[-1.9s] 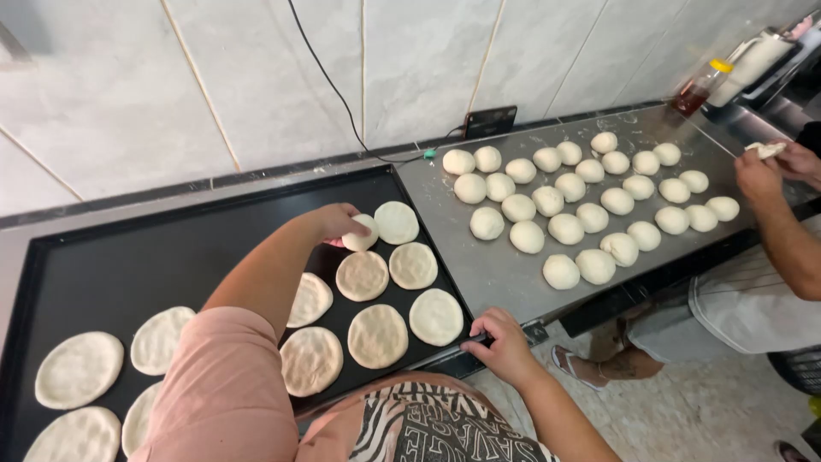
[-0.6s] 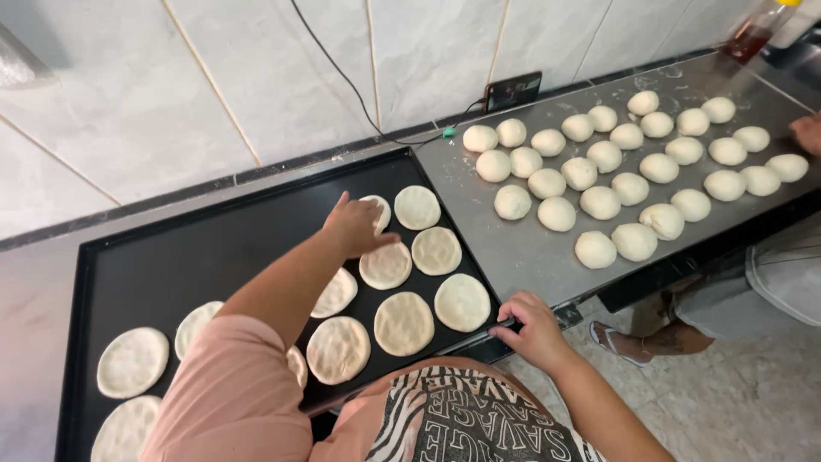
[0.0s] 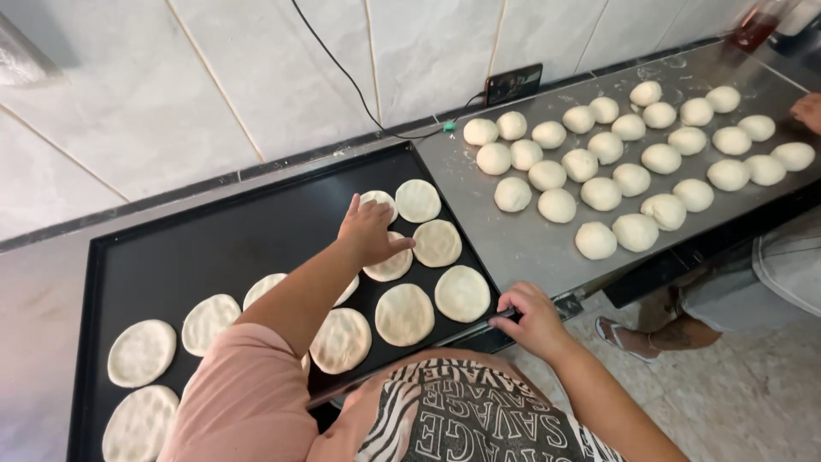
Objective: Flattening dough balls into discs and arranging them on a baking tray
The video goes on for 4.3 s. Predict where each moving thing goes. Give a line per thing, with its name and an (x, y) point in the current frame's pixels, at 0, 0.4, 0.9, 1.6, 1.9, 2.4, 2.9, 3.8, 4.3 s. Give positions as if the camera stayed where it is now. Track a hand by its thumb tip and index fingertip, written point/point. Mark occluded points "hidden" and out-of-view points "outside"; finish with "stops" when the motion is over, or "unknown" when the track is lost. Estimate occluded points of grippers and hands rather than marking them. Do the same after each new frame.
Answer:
white dough ball: (512, 194) (512, 194) (512, 194) (512, 194) (512, 194) (515, 198) (495, 194) (324, 233) (326, 233)
left hand: (421, 244)/(391, 211) (408, 254)/(388, 223) (391, 244)/(370, 215) (414, 233)/(384, 194) (413, 222)/(389, 193) (349, 183)/(347, 168) (78, 338)/(70, 336) (86, 360)/(92, 343) (88, 360)/(96, 343)
right hand: (492, 322)/(502, 310) (494, 322)/(503, 309) (494, 323)/(505, 312) (492, 322)/(506, 310) (501, 311)/(510, 303) (507, 186)/(519, 185) (489, 211)/(490, 181) (309, 231)/(305, 201) (304, 265)/(306, 232)

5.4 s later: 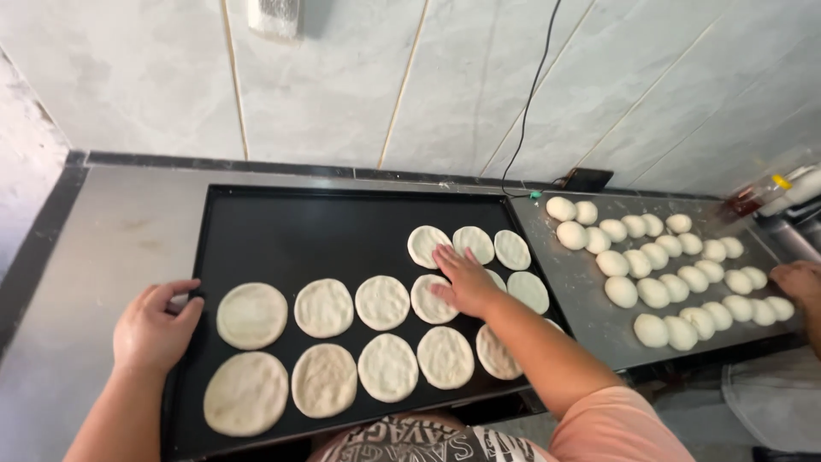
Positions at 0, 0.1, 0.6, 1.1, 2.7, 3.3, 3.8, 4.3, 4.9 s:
white dough ball: (428, 246) (428, 250) (426, 252) (426, 249) (415, 257) stops
white dough ball: (572, 235) (572, 235) (572, 235) (572, 235) (564, 249) (371, 265) (354, 260) (352, 258) (359, 257)
left hand: (195, 303)/(198, 287) (191, 305)/(196, 289) (190, 307)/(196, 294) (192, 306)/(200, 292) (151, 314)/(155, 301) (166, 313)/(176, 304) (172, 309)/(170, 305) stops
right hand: (429, 286)/(433, 251) (430, 286)/(432, 256) (413, 285)/(414, 257) (401, 273)/(405, 245) (564, 260)/(567, 243) (370, 261)/(363, 251) (354, 283)/(350, 245) (331, 298)/(336, 263) (353, 273)/(362, 246)

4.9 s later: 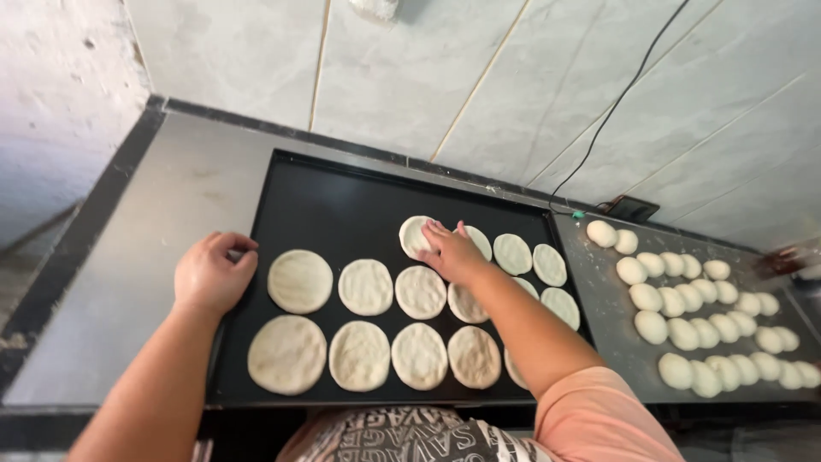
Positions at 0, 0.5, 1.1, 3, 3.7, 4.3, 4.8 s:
white dough ball: (602, 234) (602, 234) (602, 234) (597, 240) (367, 233) (360, 233) (355, 234)
left hand: (255, 255)/(249, 252) (256, 252)/(249, 250) (254, 256)/(251, 254) (206, 252)/(197, 245) (248, 250)/(244, 245) (243, 246)/(240, 247) (242, 250)/(240, 251)
right hand: (414, 251)/(423, 228) (415, 283)/(425, 249) (399, 278)/(405, 243) (599, 250)/(601, 236) (365, 235)/(361, 223) (361, 289)/(358, 237) (342, 273)/(344, 228)

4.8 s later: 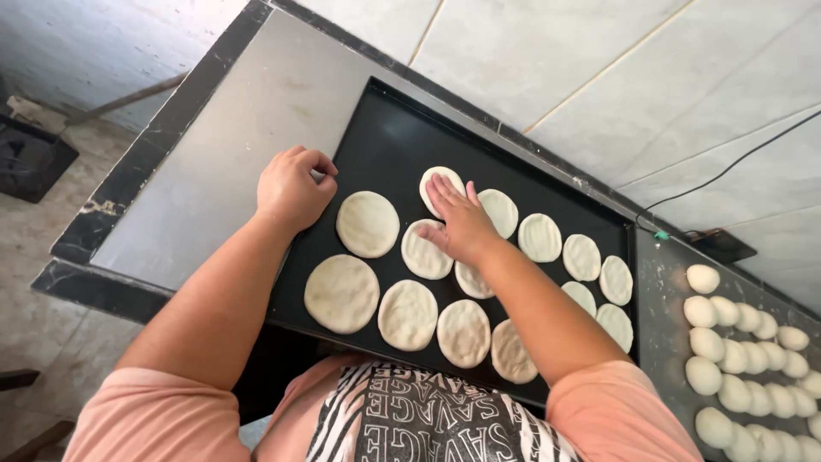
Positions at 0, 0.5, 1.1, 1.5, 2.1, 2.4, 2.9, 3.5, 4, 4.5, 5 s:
white dough ball: (713, 427) (713, 427) (713, 427) (713, 427) (713, 427) (713, 427) (713, 427) (713, 427) (713, 427) (707, 423) (670, 357)
left hand: (330, 176)/(328, 177) (328, 174)/(325, 173) (327, 176)/(326, 175) (326, 175)/(326, 175) (326, 175)/(326, 174) (327, 176)/(326, 175) (331, 172)/(328, 171) (321, 168)/(319, 155) (663, 382)/(679, 372) (700, 443)/(689, 410) (663, 362)/(650, 325)
right hand: (418, 227)/(430, 181) (441, 220)/(452, 183) (435, 240)/(436, 202) (424, 229)/(420, 195) (429, 196)/(429, 169) (438, 209)/(455, 171) (438, 248)/(447, 208) (582, 336)/(590, 316) (695, 452)/(697, 451) (688, 450)/(695, 447) (667, 441)/(671, 427)

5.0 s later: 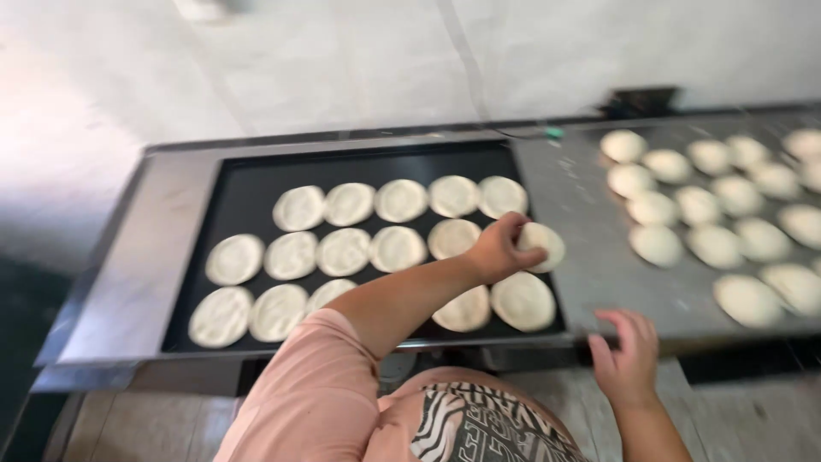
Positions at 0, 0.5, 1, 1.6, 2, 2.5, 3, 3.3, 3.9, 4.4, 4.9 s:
white dough ball: (540, 246) (223, 210) (242, 218) (228, 217) (235, 212) (239, 205) (232, 213) (232, 213) (239, 214) (241, 212) (249, 212)
left hand: (540, 255)/(525, 227) (237, 213)/(215, 199) (238, 216)/(234, 185) (237, 240)/(237, 222) (259, 235)/(253, 205) (273, 232)/(268, 204) (244, 251)/(241, 221) (249, 248)/(244, 216) (259, 233)/(246, 198) (279, 223)/(264, 191) (265, 241)/(255, 200)
right hand: (591, 333)/(598, 318) (570, 338)/(574, 326) (569, 341)/(571, 333) (574, 340)/(573, 333) (568, 337)/(569, 333) stops

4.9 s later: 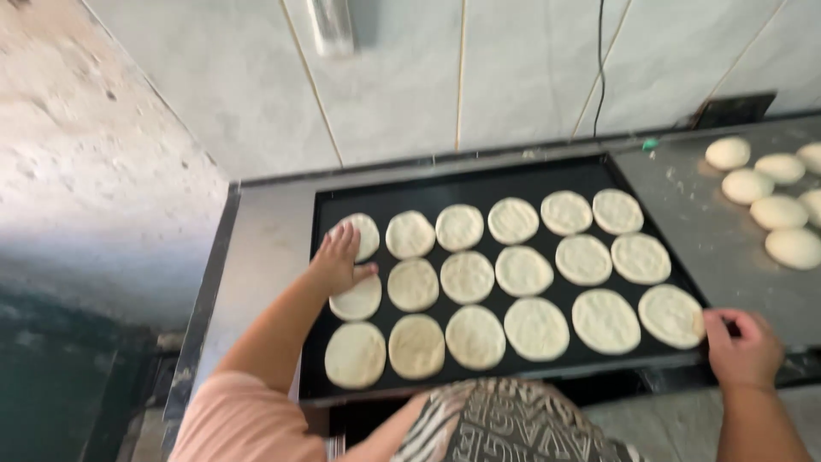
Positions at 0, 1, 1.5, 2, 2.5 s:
left hand: (375, 264)/(357, 225) (397, 252)/(374, 227) (392, 229)/(368, 211) (378, 243)/(359, 216) (339, 270)/(315, 247)

